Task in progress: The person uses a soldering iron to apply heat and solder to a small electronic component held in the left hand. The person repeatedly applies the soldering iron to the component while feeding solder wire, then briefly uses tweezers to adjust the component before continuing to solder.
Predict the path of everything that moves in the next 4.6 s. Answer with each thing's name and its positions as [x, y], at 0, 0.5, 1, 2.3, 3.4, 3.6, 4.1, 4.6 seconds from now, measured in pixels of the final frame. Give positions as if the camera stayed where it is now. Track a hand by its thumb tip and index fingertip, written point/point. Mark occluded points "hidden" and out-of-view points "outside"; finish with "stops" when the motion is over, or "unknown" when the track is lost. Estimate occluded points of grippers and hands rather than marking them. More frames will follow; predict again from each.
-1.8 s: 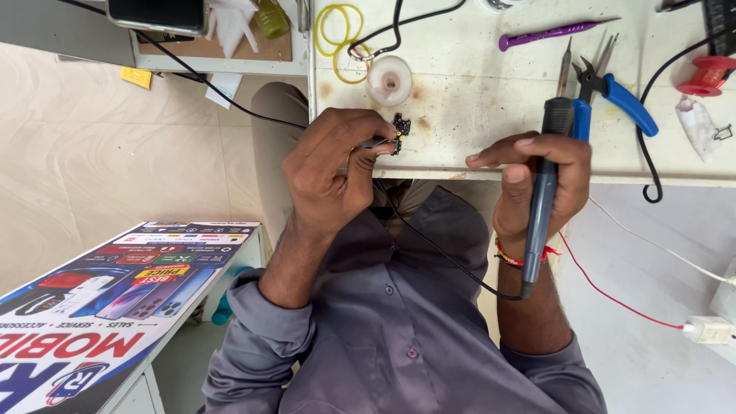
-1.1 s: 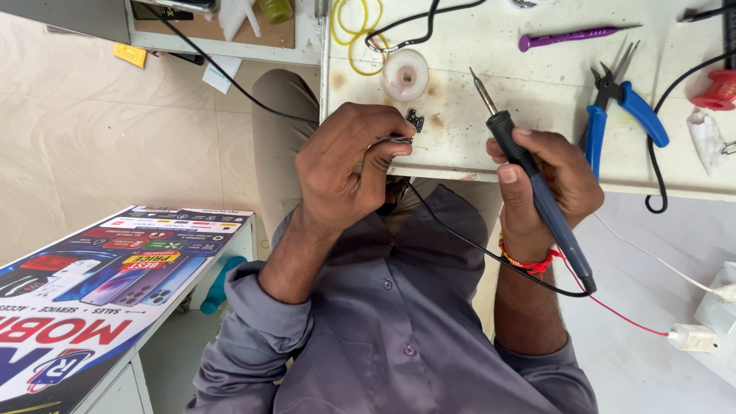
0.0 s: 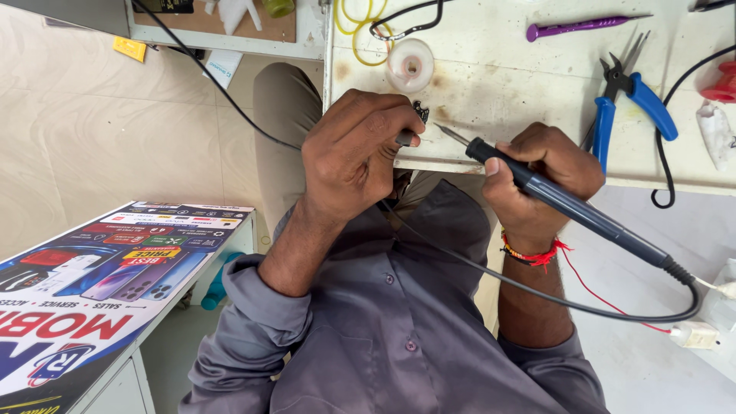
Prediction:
blue-grey soldering iron: [550, 193] [541, 201] [512, 210] [553, 190] [588, 115] stops
left hand: [388, 119]/[412, 120] [394, 121]/[417, 120] [411, 120]/[418, 116] [400, 115]/[419, 115] [383, 129]/[416, 117] [383, 130]/[418, 116] [387, 127]/[418, 116] [387, 125]/[417, 117]
right hand: [488, 152]/[509, 157] [476, 159]/[498, 166] [471, 181]/[497, 164] [520, 143]/[561, 138] [555, 67]/[575, 79] [556, 65]/[574, 80] stops

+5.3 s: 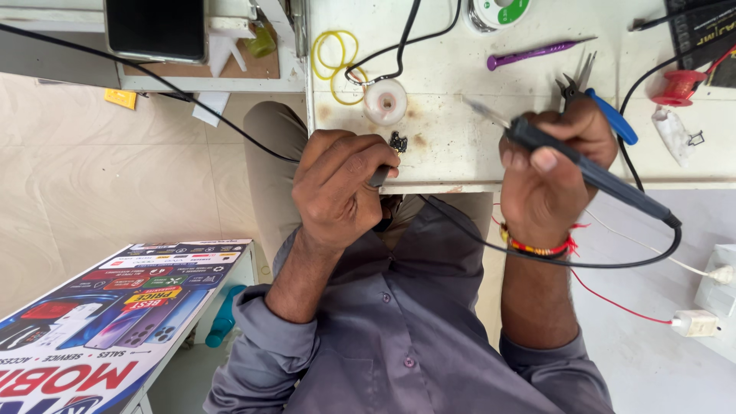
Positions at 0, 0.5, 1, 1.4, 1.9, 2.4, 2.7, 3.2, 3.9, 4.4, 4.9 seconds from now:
blue-grey soldering iron: [577, 163] [502, 240] [478, 241] [478, 238] [475, 240] stops
left hand: [365, 162]/[390, 154] [370, 155]/[389, 148] [367, 152]/[387, 149] [373, 148]/[388, 150] [375, 147]/[389, 148] [376, 146]/[389, 149] [377, 147]/[388, 148] [376, 144]/[390, 148] [372, 146]/[388, 146] stops
right hand: [541, 146]/[552, 145] [458, 207]/[481, 202] [432, 209]/[458, 206] [430, 206]/[456, 204] stops

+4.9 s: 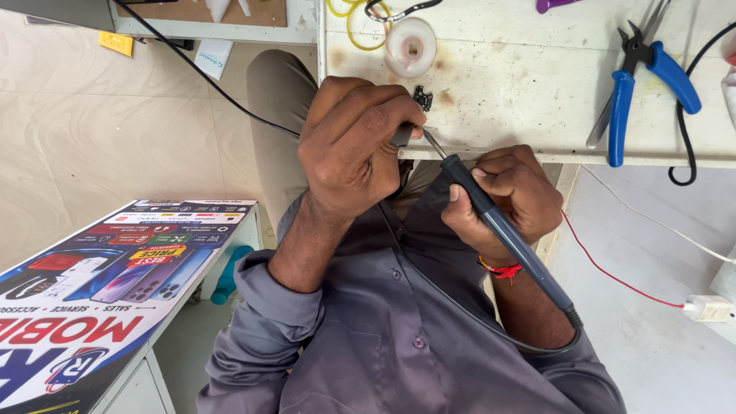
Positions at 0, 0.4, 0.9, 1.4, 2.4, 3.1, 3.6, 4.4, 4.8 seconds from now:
blue-grey soldering iron: [498, 223] [495, 223] [496, 222] [543, 202] [569, 132] [574, 126] [573, 127] [576, 119] [575, 119]
right hand: [451, 179]/[483, 184] [449, 180]/[482, 187] [448, 179]/[483, 186] [473, 163]/[496, 168] [476, 130]/[491, 115] stops

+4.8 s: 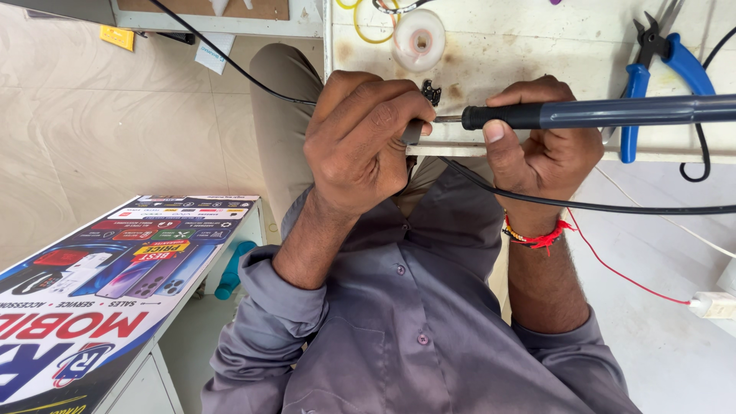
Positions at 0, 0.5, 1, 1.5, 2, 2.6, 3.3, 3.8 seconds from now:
blue-grey soldering iron: [582, 114] [582, 113] [579, 147] [572, 143] [581, 131] [574, 132] [577, 127] [577, 127]
right hand: [485, 122]/[500, 109] [484, 118]/[499, 104] [470, 131]/[492, 114] [466, 134]/[490, 113] [483, 129]/[497, 113] [470, 126]/[491, 111] [478, 121]/[496, 110] [476, 125]/[496, 112]

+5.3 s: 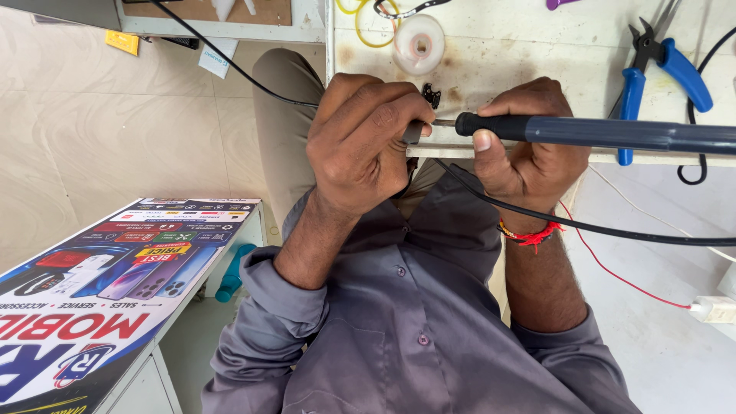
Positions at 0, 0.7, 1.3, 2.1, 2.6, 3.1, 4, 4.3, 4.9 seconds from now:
blue-grey soldering iron: [575, 131] [584, 122] [574, 128] [581, 115] stops

